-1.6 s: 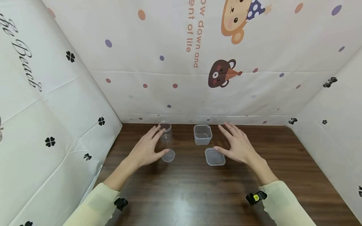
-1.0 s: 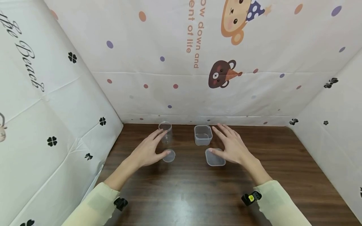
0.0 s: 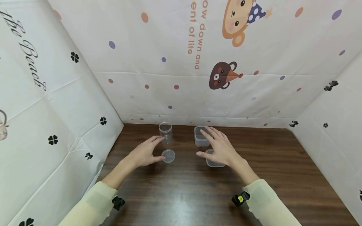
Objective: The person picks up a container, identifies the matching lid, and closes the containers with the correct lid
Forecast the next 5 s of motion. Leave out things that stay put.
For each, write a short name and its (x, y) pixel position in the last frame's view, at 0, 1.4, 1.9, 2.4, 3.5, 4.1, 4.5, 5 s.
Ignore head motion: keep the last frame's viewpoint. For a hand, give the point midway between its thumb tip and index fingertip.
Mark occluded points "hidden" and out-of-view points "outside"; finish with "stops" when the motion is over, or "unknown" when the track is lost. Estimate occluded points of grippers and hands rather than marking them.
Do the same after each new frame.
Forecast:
left hand: (165, 148) (163, 152) (162, 153) (162, 154) (166, 157) stops
right hand: (201, 142) (185, 147) (182, 149) (181, 151) (177, 154) (174, 156) (173, 158) (172, 159)

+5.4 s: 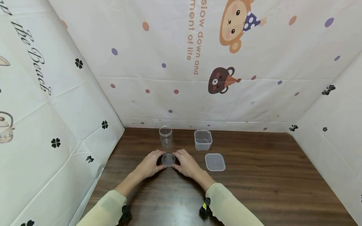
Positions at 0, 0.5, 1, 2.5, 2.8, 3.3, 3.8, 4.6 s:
round clear plastic lid: (169, 160) (168, 159) (168, 156) (169, 151) (169, 150) (168, 148) stops
left hand: (167, 162) (166, 160) (166, 157) (165, 152) (165, 152) (164, 150) stops
right hand: (172, 162) (172, 161) (172, 158) (173, 153) (173, 153) stops

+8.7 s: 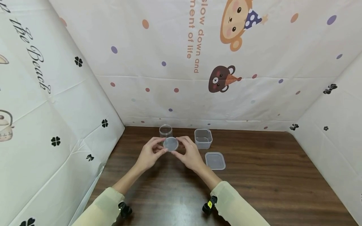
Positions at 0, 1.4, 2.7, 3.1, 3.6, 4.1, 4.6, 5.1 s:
round clear plastic lid: (171, 144) (170, 143) (168, 132) (167, 130) (166, 127) stops
left hand: (167, 145) (167, 145) (164, 134) (164, 132) (164, 129) stops
right hand: (174, 146) (173, 146) (171, 134) (171, 131) (170, 129) stops

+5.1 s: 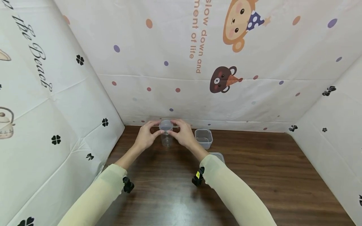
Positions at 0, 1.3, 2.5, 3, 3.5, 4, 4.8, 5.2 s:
left hand: (162, 127) (162, 129) (163, 131) (163, 132) stops

